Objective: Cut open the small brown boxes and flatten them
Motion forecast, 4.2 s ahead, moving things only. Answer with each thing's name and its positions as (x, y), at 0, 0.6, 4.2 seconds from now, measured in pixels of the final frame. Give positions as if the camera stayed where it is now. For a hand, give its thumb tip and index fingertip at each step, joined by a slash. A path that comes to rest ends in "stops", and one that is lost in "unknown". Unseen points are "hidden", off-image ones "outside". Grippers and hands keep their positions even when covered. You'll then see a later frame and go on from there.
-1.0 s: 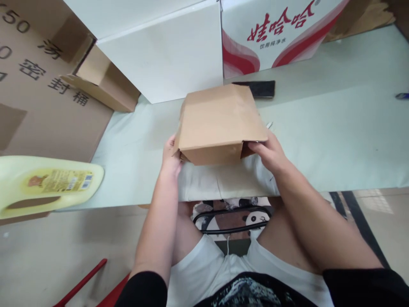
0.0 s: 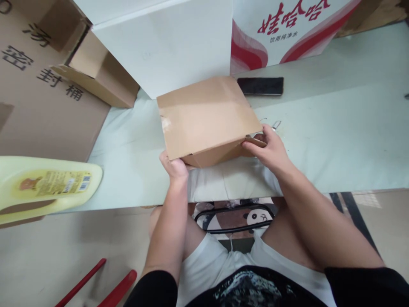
small brown cardboard box: (208, 121) (211, 124) (210, 131)
left hand: (172, 145)/(180, 153) (178, 148)/(176, 142) (154, 139)/(171, 132)
right hand: (241, 144)/(247, 133) (255, 138)/(247, 136) (257, 143)/(251, 133)

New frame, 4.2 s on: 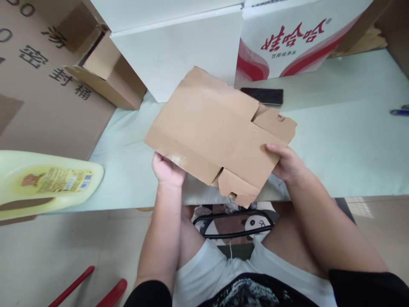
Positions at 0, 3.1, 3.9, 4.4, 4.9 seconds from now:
small brown cardboard box: (110, 73) (118, 76) (119, 110) (198, 124) (207, 123)
left hand: (162, 140)/(178, 134) (112, 86)/(99, 74) (64, 133)/(60, 137) (136, 135)/(125, 147) (143, 142)/(145, 139)

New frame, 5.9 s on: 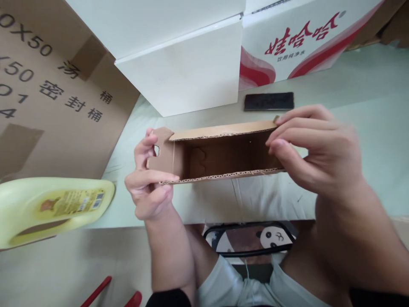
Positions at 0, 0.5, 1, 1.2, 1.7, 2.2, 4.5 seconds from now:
small brown cardboard box: (220, 153) (231, 200) (237, 182) (240, 184) (221, 155) (219, 152) (228, 166)
left hand: (168, 189)/(172, 190) (154, 196)/(159, 197) (160, 198)/(170, 195) (193, 199)/(203, 187) (196, 186)/(200, 177) (187, 164)/(161, 140) (217, 161)/(212, 156)
right hand: (271, 143)/(275, 161) (265, 183)/(254, 171) (274, 142)/(282, 142) (264, 144)/(273, 151) (278, 151)/(245, 158) (254, 145)/(255, 119) (245, 190)/(225, 182)

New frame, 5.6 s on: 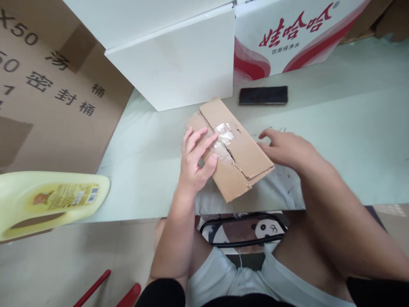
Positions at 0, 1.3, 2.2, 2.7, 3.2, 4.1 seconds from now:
white utility knife: hidden (290, 123) (254, 152) (247, 151) (254, 155) (252, 155)
left hand: (215, 156)/(217, 137) (216, 157)/(207, 130) (219, 156)/(213, 134) (221, 155)/(217, 137) stops
right hand: (259, 144)/(260, 140) (266, 135)/(271, 120) (247, 151)/(243, 157) (238, 150)/(235, 153) (246, 156)/(243, 160) (244, 155)/(243, 161)

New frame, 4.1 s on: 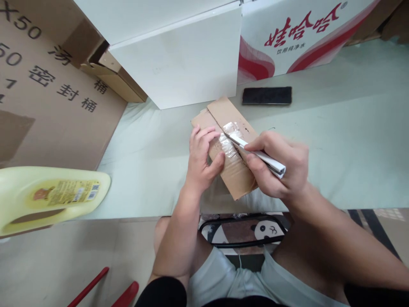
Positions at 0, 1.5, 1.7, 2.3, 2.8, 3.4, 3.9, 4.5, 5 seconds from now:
small brown cardboard box: (231, 148) (232, 148) (219, 146) (202, 143) (211, 138) (215, 131) (218, 132) (218, 125) (209, 150)
white utility knife: (257, 154) hidden (326, 135) (252, 129) hidden hidden hidden hidden hidden
left hand: (225, 154)/(222, 136) (221, 154)/(216, 137) (204, 153)/(199, 136) (172, 148)/(170, 138) (170, 151)/(165, 146) (167, 139)/(178, 141) (158, 141)/(174, 144) (182, 143)/(178, 153) unknown

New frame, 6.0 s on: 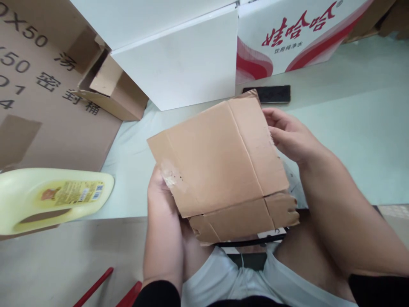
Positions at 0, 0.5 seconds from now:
left hand: (177, 150)/(185, 153) (159, 145)/(181, 147)

